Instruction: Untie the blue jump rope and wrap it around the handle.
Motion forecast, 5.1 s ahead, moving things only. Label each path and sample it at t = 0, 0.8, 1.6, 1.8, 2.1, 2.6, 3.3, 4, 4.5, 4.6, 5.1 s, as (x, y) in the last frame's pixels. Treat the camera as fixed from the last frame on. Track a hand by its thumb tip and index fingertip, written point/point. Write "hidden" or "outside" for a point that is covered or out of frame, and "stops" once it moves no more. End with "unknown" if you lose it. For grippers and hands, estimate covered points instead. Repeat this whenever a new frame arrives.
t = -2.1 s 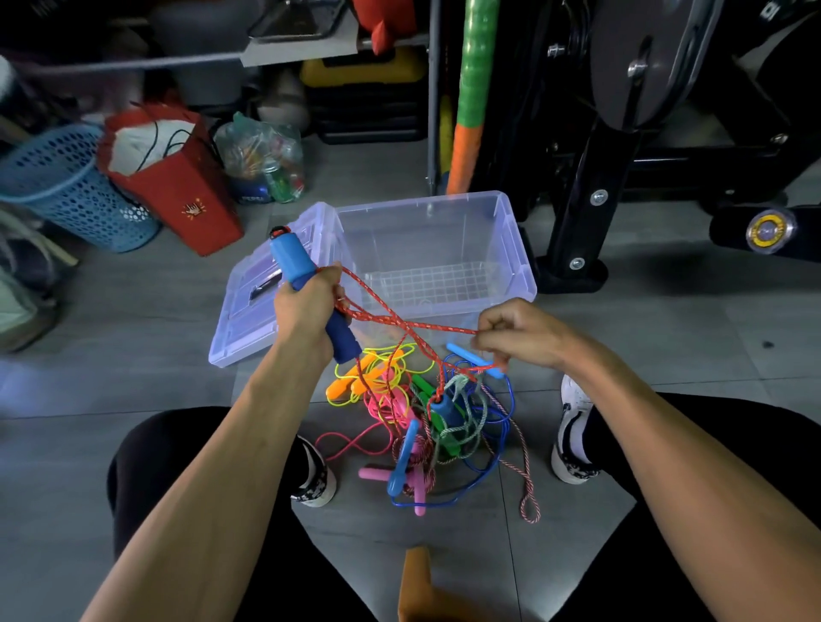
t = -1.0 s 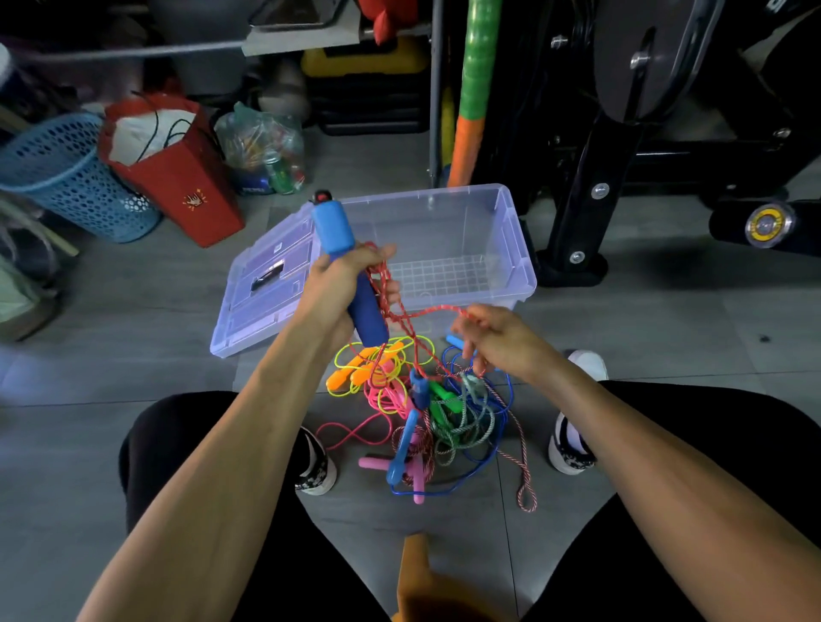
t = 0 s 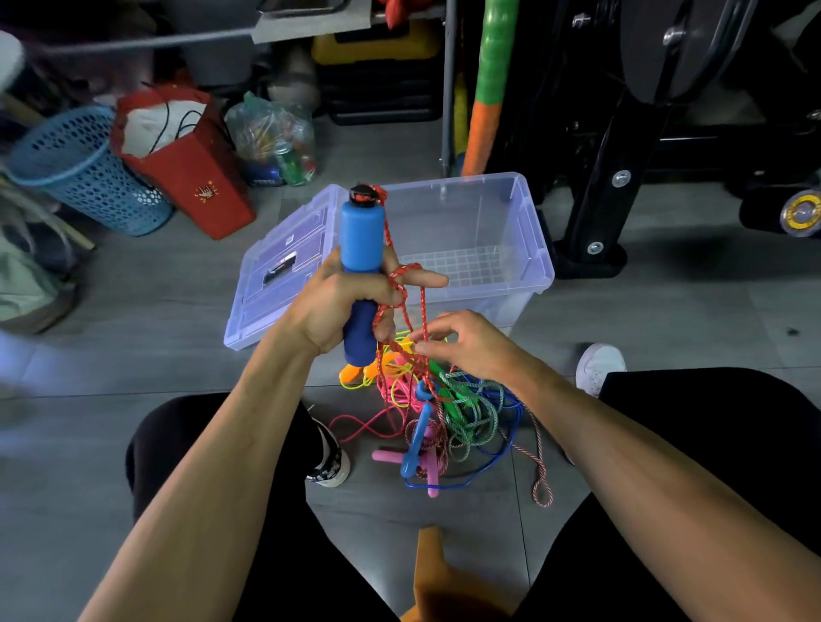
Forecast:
blue-handled jump rope with red cord: (366, 289) (354, 310) (348, 300) (376, 299) (399, 305) (436, 321) (432, 308) (422, 289) (383, 287) (382, 288) (351, 285)
left hand: (396, 303)/(388, 287) (377, 314)/(368, 307) (367, 298)/(362, 295) (388, 327)/(380, 322) (430, 314)/(421, 306) (466, 330)/(447, 323) (464, 314)/(451, 313) (427, 324)/(418, 323) (411, 300)/(422, 299) (413, 299)/(425, 295) (381, 267)/(389, 251)
right hand: (414, 350)/(411, 340) (427, 339)/(424, 330) (461, 320)/(481, 342) (475, 303)/(480, 318) (470, 287)/(474, 297) (459, 284)/(462, 289) (482, 276)/(482, 290) (563, 227)/(553, 239) (515, 299)/(500, 285) (491, 297)/(468, 276) (455, 282)/(452, 292)

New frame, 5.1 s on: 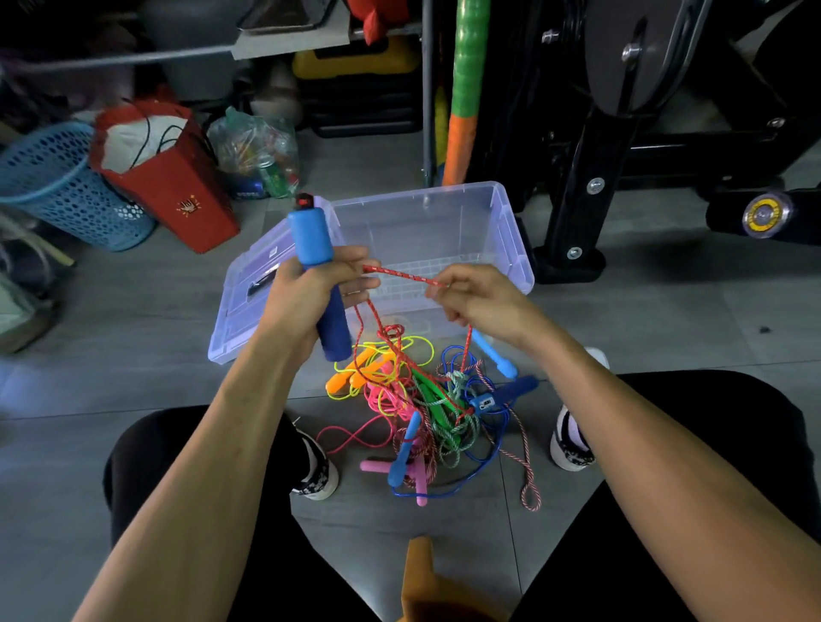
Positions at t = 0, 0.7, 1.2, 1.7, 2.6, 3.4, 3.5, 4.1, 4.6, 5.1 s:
blue-handled jump rope with red cord: (330, 295) (370, 280) (301, 282) (344, 290) (412, 282) (359, 271) (377, 281) (381, 292) (385, 294) (402, 305)
left hand: (359, 276)/(367, 261) (398, 294)/(387, 283) (303, 227)/(305, 234) (384, 274)/(368, 278) (436, 305)/(437, 283) (387, 282)/(376, 285) (387, 298)/(373, 286) (424, 285)/(417, 287) (403, 269)/(399, 267) (452, 299)/(427, 296)
right hand: (433, 290)/(430, 300) (479, 308)/(467, 292) (444, 298)/(442, 319) (460, 288)/(467, 307) (474, 292)/(473, 310) (481, 280)/(487, 295) (482, 278)/(482, 294) (479, 282)/(480, 297) (452, 303)/(459, 316) (459, 294)/(468, 310)

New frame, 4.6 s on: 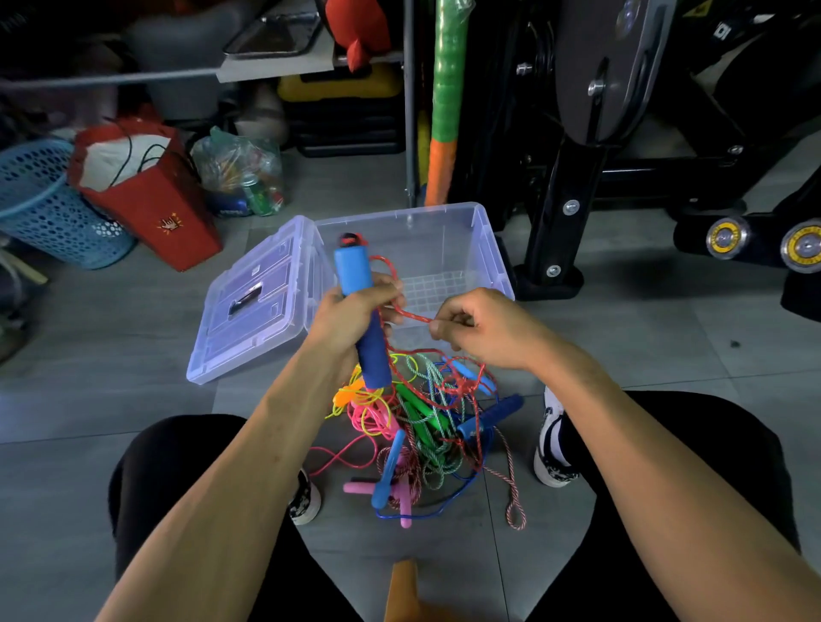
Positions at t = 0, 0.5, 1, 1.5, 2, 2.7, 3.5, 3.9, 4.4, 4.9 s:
blue-handled jump rope with red cord: (366, 314) (382, 325) (397, 326) (402, 311) (354, 298) (392, 313) (403, 319) (307, 307) (392, 308) (362, 301)
left hand: (384, 289)/(379, 287) (431, 319)/(408, 317) (436, 343)/(421, 338) (420, 330)/(410, 322) (378, 313)/(365, 316) (423, 328)/(408, 336) (424, 344)/(418, 336) (332, 272)/(328, 278) (415, 314)/(399, 328) (385, 318)/(368, 307)
right hand: (432, 323)/(439, 336) (439, 314)/(448, 330) (440, 325)/(450, 337) (437, 319)/(436, 332) (447, 302)/(447, 320) (422, 313)/(430, 333) (439, 316)/(440, 337) (461, 327)/(455, 345) (425, 312)/(426, 333) (435, 322)/(434, 342)

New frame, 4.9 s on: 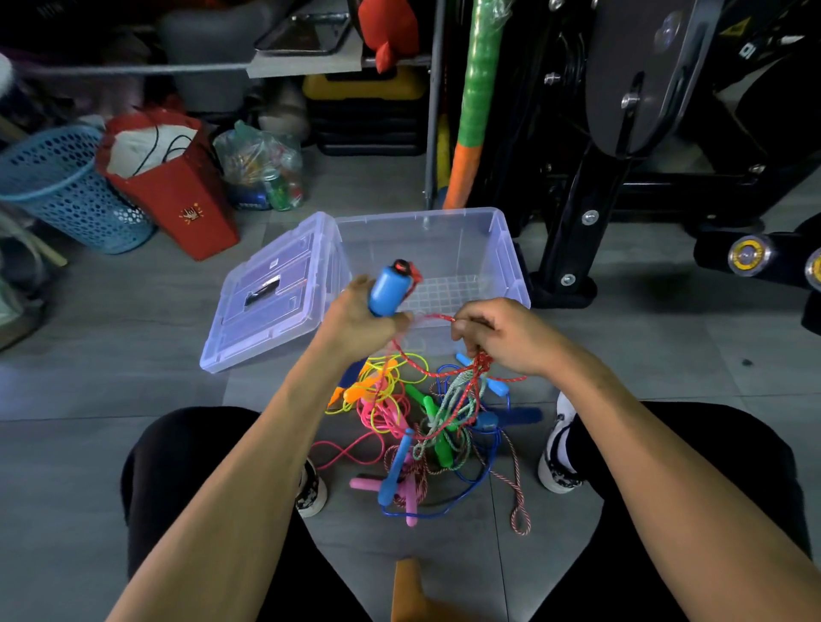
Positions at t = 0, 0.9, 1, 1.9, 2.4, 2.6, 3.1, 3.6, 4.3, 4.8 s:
blue-handled jump rope with red cord: (387, 299) (363, 301) (364, 302) (358, 296) (347, 320) (344, 325) (345, 330) (347, 318) (345, 334) (311, 357)
left hand: (409, 316)/(392, 305) (395, 276)/(385, 291) (400, 279)/(396, 292) (391, 292)/(370, 289) (371, 298)/(366, 278) (384, 293)/(373, 308) (357, 270)/(369, 267) (354, 251)/(368, 237) (378, 274)/(390, 270) (357, 311)/(363, 300)
right hand: (459, 323)/(457, 343) (464, 339)/(464, 333) (473, 328)/(469, 327) (488, 296)/(476, 301) (497, 284)/(498, 305) (499, 278)/(497, 299) (494, 285)/(503, 305) (501, 325)/(496, 327) (508, 352)/(505, 358) (464, 330)/(467, 346)

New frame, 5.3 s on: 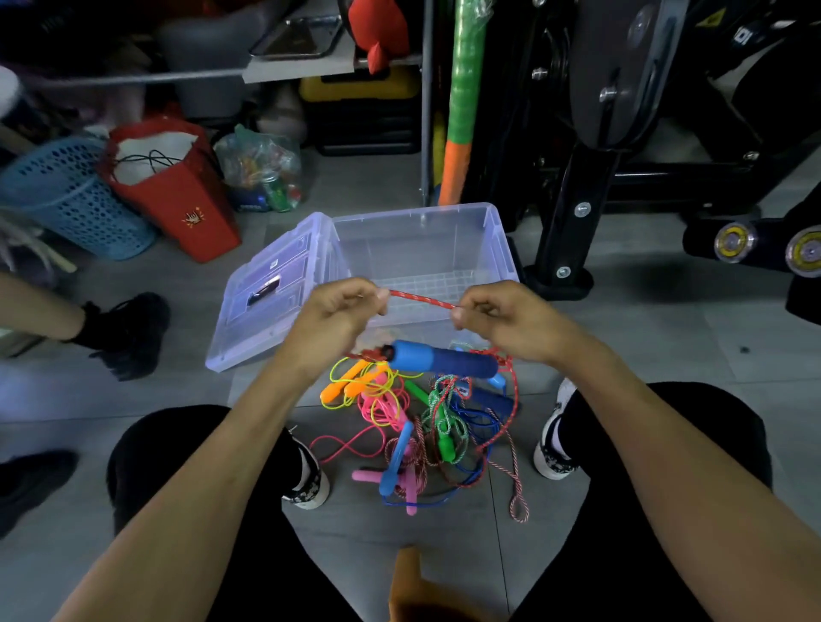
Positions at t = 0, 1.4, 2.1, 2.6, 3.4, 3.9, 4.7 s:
blue-handled jump rope with red cord: (430, 358) (345, 386) (372, 354) (387, 345) (381, 333) (359, 324) (356, 364)
left hand: (385, 296)/(384, 317) (373, 340)/(366, 370) (394, 311)/(383, 315) (429, 346)/(425, 339) (418, 336)/(416, 321) (384, 316)/(379, 311) (386, 306)/(382, 317)
right hand: (456, 309)/(460, 327) (527, 250)/(515, 272) (462, 346)/(481, 362) (459, 346)/(464, 362) (466, 330)/(466, 348) (473, 317)/(475, 338) (466, 325)/(465, 341)

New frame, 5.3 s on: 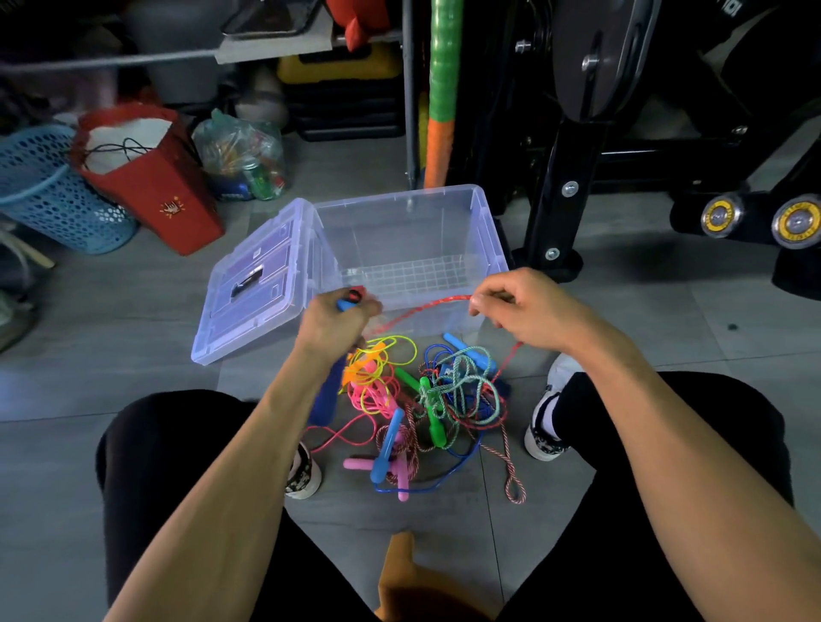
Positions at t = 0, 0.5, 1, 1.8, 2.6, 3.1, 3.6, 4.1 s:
blue-handled jump rope with red cord: (339, 346) (344, 324) (356, 319) (343, 330) (319, 344) (351, 325) (355, 315) (370, 307)
left hand: (378, 302)/(375, 301) (384, 305)/(385, 302) (403, 291)/(402, 273) (383, 278)/(364, 296) (315, 280)/(305, 289) (403, 307)/(406, 292) (385, 296)/(383, 299) (390, 309)/(380, 310)
right hand: (471, 300)/(469, 317) (462, 301)/(463, 316) (452, 293)/(453, 312) (429, 312)/(436, 325) (438, 348)/(434, 338) (427, 293)/(405, 288) (448, 317)/(427, 298) (459, 268)/(446, 269)

